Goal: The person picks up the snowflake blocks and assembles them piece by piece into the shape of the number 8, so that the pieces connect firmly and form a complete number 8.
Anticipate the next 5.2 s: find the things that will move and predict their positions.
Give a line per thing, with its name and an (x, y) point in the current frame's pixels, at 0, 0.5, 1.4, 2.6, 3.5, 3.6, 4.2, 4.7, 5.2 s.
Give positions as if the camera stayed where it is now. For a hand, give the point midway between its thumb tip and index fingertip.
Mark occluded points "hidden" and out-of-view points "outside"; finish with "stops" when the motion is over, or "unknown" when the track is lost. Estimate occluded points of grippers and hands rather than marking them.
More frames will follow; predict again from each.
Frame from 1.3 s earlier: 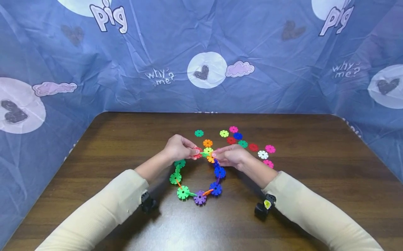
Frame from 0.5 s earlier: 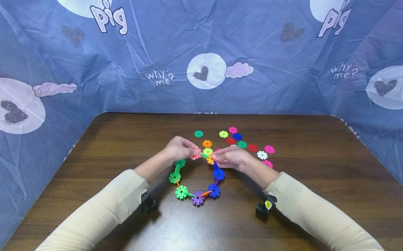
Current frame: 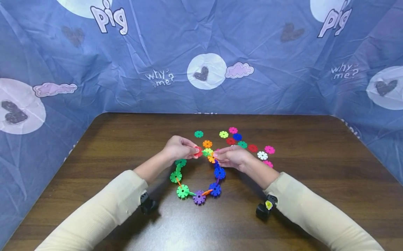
red snowflake block: (198, 152) (198, 150) (199, 151) (199, 153) (210, 155) stops
left hand: (197, 149) (197, 147) (199, 148) (197, 149) (195, 132) (197, 132) (198, 133) (197, 135) (194, 133)
right hand: (211, 153) (212, 153) (212, 154) (202, 148) (210, 150) stops

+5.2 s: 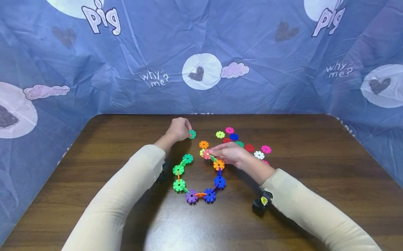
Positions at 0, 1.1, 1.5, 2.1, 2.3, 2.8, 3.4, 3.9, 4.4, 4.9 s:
green snowflake block: (192, 135) (185, 139) (189, 143) (196, 151) (197, 152) (199, 154) (201, 151) (200, 153) (201, 155) (199, 157)
left hand: (190, 133) (184, 138) (188, 141) (194, 149) (195, 150) (197, 153) (198, 151) (186, 150) (191, 155) (188, 154)

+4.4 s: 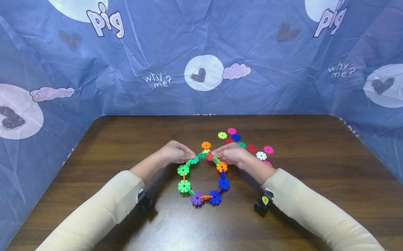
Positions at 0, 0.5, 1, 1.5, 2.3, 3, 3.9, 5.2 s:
multicolored snowflake block ring: (203, 178) (202, 179) (203, 181) (204, 180) (201, 183) (191, 181) (183, 168) (167, 165)
red snowflake block: (210, 157) (209, 158) (209, 159) (209, 158) (207, 160) (197, 157) (195, 148) (180, 149)
green snowflake block: (203, 155) (201, 157) (201, 159) (200, 157) (198, 160) (187, 159) (186, 145) (172, 146)
left hand: (193, 155) (191, 155) (194, 156) (194, 155) (191, 158) (182, 155) (194, 157) (182, 158)
right hand: (210, 152) (208, 153) (208, 153) (208, 154) (211, 156) (207, 161) (202, 156) (206, 136)

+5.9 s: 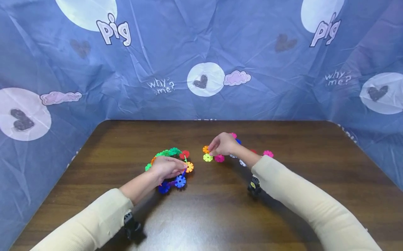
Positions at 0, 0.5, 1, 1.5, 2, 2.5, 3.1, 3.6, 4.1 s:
green snowflake block: (178, 152) (180, 153) (182, 153) stops
yellow snowflake block: (208, 158) (204, 165) (198, 163) stops
orange snowflake block: (207, 149) (207, 149) (207, 149) (207, 149) (207, 149) (207, 149) (209, 150) (203, 156) (201, 157)
right hand: (207, 151) (203, 162) (196, 159) (194, 163) (193, 162) (202, 141) (207, 150) (202, 154) (200, 154)

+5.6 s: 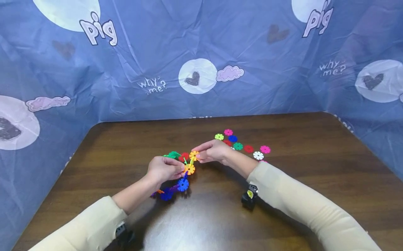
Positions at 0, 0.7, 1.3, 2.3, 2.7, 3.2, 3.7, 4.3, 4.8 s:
multicolored snowflake block ring: (173, 176) (174, 184) (174, 182) (169, 185) (169, 185) (169, 185) (166, 185) (178, 186) (180, 191)
red snowflake block: (184, 158) (185, 162) (185, 161) (177, 163) (179, 164) (178, 164) (176, 165) (178, 163) (178, 168)
green snowflake block: (177, 156) (177, 159) (177, 161) (170, 163) (171, 164) (171, 164) (169, 165) (171, 166) (171, 171)
orange snowflake block: (195, 155) (195, 159) (196, 156) (189, 158) (189, 159) (190, 159) (188, 159) (188, 156) (186, 159)
pink snowflake block: hidden hidden hidden (214, 156) (204, 153) (197, 154) (193, 154) (190, 149) (188, 150)
left hand: (184, 165) (189, 152) (193, 153) (185, 155) (186, 156) (188, 156) (186, 155) stops
right hand: (193, 152) (197, 154) (197, 152) (210, 154) (201, 150) (195, 152) (191, 152) (195, 142) (223, 148)

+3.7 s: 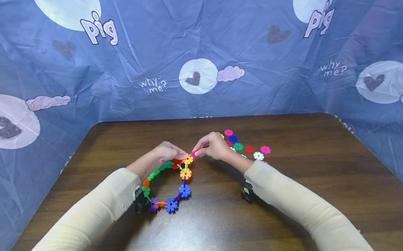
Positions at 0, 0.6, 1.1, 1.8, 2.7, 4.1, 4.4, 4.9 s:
multicolored snowflake block ring: (166, 185) (178, 186) (180, 191) (180, 192) (181, 192) (183, 192) (187, 196) (186, 195)
red snowflake block: (176, 165) (178, 163) (178, 168) (179, 168) (180, 167) (180, 167) (181, 171) (182, 171)
green snowflake block: (169, 165) (171, 166) (171, 171) (172, 172) (173, 171) (173, 171) (174, 175) (174, 176)
white snowflake block: (231, 151) (231, 151) (231, 151) (230, 151) (203, 145) (193, 146) stops
left hand: (187, 155) (186, 153) (184, 156) (186, 155) (187, 154) (185, 155) (184, 158) (187, 146)
right hand: (192, 152) (195, 142) (223, 149) (225, 150) (200, 141) (194, 142) stops

